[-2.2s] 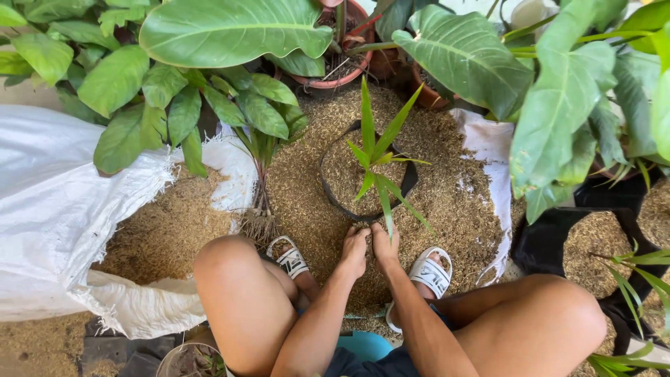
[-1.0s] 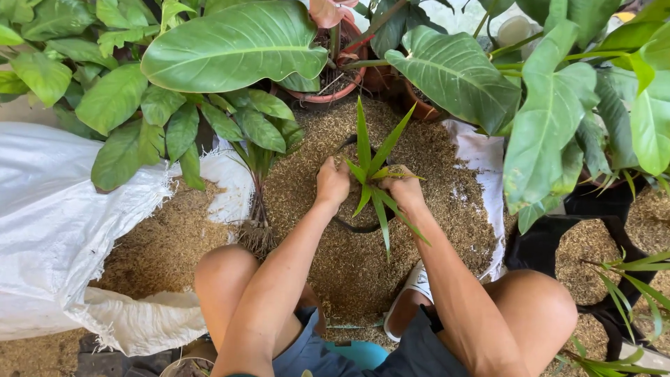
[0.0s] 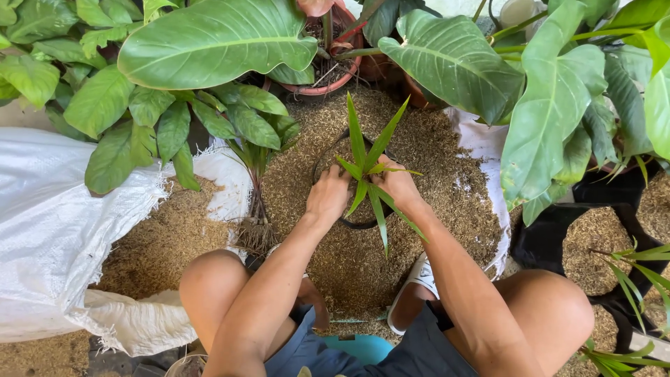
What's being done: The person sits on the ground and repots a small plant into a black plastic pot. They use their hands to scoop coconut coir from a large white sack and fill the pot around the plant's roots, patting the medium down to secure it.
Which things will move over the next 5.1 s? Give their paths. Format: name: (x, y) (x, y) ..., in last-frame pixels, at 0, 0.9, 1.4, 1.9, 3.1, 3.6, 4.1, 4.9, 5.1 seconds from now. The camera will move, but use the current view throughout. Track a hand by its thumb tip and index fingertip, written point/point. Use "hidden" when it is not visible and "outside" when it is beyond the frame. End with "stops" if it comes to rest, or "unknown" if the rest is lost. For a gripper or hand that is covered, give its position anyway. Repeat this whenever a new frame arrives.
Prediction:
left hand: (347, 197)/(348, 180) (342, 182)/(343, 183) (347, 171)/(361, 153) (348, 191)/(352, 174) (356, 180)/(354, 172) (335, 169)/(353, 141) (358, 232)/(354, 206) (370, 211)/(387, 195) (385, 198)/(393, 184)
right hand: (371, 172)/(368, 157) (378, 174)/(375, 174) (367, 171)/(352, 136) (371, 195)/(361, 179) (370, 189)/(359, 173) (371, 178)/(357, 158) (357, 228)/(362, 197) (381, 213)/(382, 225) (381, 214)/(381, 223)

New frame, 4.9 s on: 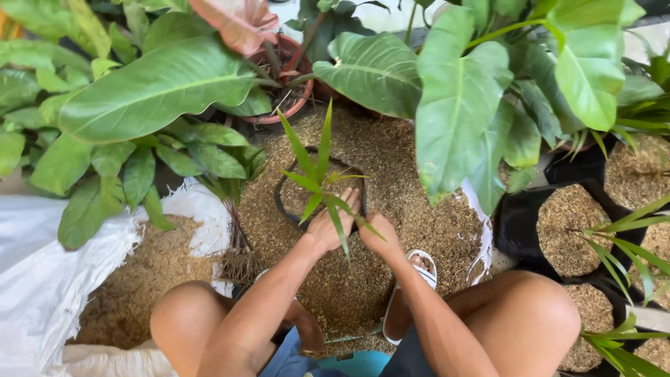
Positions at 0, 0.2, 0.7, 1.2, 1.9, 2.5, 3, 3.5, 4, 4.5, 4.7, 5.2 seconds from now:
left hand: (342, 223)/(357, 205) (355, 208)/(361, 193) (331, 243)/(306, 222) (319, 194)/(324, 175) (311, 194)/(311, 173) (327, 225)/(335, 250) (335, 241)/(346, 253) (320, 235)/(326, 250) (327, 244)/(336, 255) (300, 224)/(303, 234) (299, 223)/(302, 234) (280, 209)/(284, 218)
right hand: (356, 223)/(360, 234) (356, 224)/(359, 233) (357, 226)/(359, 236) (363, 220)/(366, 228) (344, 190)/(339, 179) (353, 222)/(354, 210) (340, 218)/(345, 220) (347, 225)/(355, 228) (332, 221)/(335, 228) (318, 224)/(320, 228) (318, 223)/(318, 226) (300, 220)/(295, 212)

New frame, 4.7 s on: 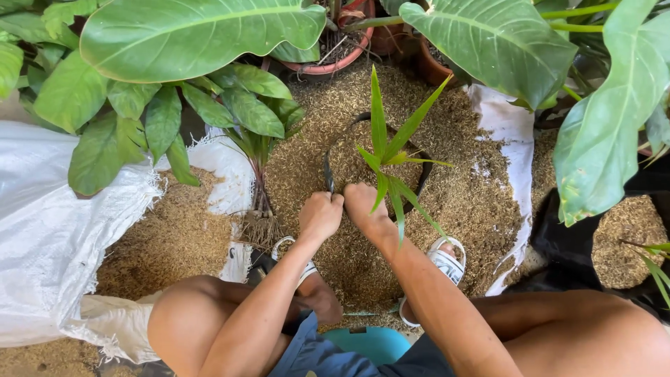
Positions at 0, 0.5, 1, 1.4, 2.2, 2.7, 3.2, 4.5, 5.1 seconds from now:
left hand: (341, 202)/(339, 213) (326, 186)/(324, 194) (326, 165)/(318, 177) (322, 165)/(316, 176) (379, 208)/(378, 213) (383, 210)/(389, 211) (414, 190)/(409, 203) (418, 170)/(416, 152) (360, 249)/(364, 254)
right hand: (354, 201)/(354, 204) (346, 201)/(339, 191) (333, 189)/(329, 169) (322, 183)/(319, 163) (407, 204)/(413, 225) (395, 219)/(392, 238) (406, 200)/(402, 211) (408, 144)/(411, 148) (433, 154)/(415, 141)

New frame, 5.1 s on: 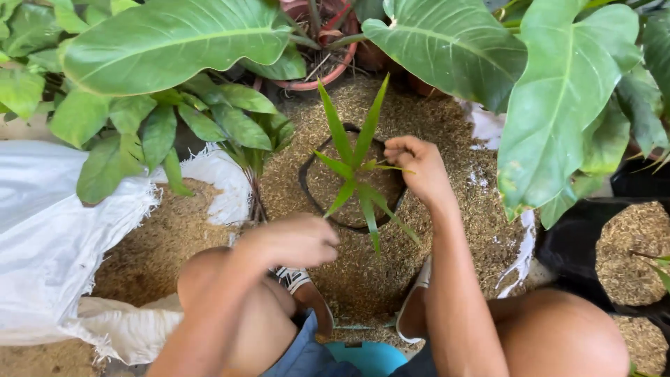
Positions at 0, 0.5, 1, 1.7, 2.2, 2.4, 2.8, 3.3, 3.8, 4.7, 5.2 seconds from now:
left hand: (329, 251)/(336, 257) (332, 184)/(338, 182) (338, 177)/(344, 181) (340, 189)/(344, 196) (335, 200)/(337, 174) (342, 203)/(340, 175) (342, 199)/(347, 181) (341, 136)/(337, 135) (334, 138)/(333, 149) (326, 143)/(322, 139) (333, 188)/(335, 188)
right hand: (403, 159)/(386, 147) (371, 190)/(372, 176) (369, 190)/(370, 184) (372, 189)/(373, 186) (373, 194)/(369, 178) (363, 196)/(364, 170) (372, 192)/(368, 187) (364, 168)/(347, 154) (360, 173)/(358, 165) (338, 155)/(326, 151) (385, 199)/(370, 175)

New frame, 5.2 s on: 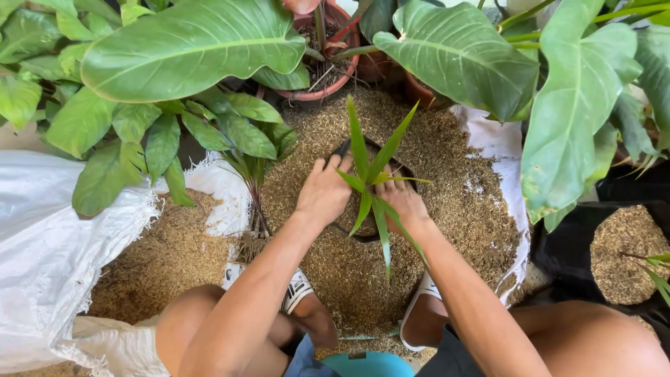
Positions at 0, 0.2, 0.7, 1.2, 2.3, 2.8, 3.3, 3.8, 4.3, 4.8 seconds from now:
left hand: (343, 191)/(344, 192) (333, 198)/(332, 202) (355, 206)/(359, 166) (355, 203)/(355, 166) (386, 206)/(395, 190) (389, 207)/(403, 183) (300, 204)/(286, 202) (357, 238)/(344, 237) (345, 240)/(349, 244) (337, 168)/(343, 173)
right hand: (393, 201)/(376, 178) (384, 194)/(379, 191) (386, 190)/(362, 181) (365, 197)/(360, 179) (399, 189)/(403, 204) (397, 191)/(400, 205) (424, 191)/(420, 199) (359, 240)/(375, 227) (398, 226)/(390, 235) (415, 171)/(408, 179)

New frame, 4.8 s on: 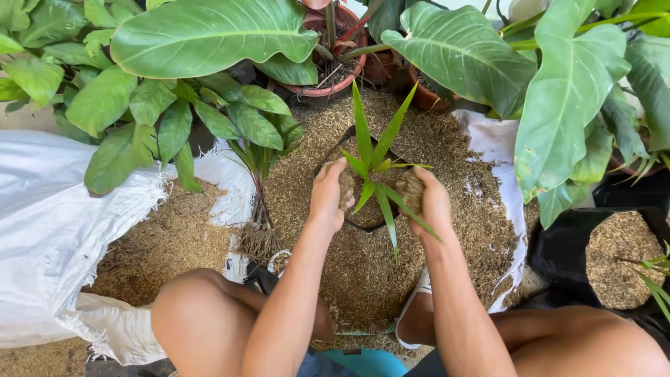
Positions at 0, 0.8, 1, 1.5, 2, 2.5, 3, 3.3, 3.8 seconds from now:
left hand: (343, 161)/(348, 167) (353, 163)/(355, 157) (350, 169)/(358, 152) (358, 179)/(363, 156) (356, 196)/(355, 175) (359, 193)/(360, 182) (349, 176)/(359, 173) (352, 176)/(359, 157) (348, 198)/(344, 179)
right hand: (417, 167)/(411, 175) (377, 164)/(370, 166) (370, 160)/(367, 161) (374, 164)/(368, 165) (379, 182)/(374, 172) (378, 187)/(377, 175) (376, 193)/(372, 189) (378, 190)/(369, 187) (383, 203)/(386, 175)

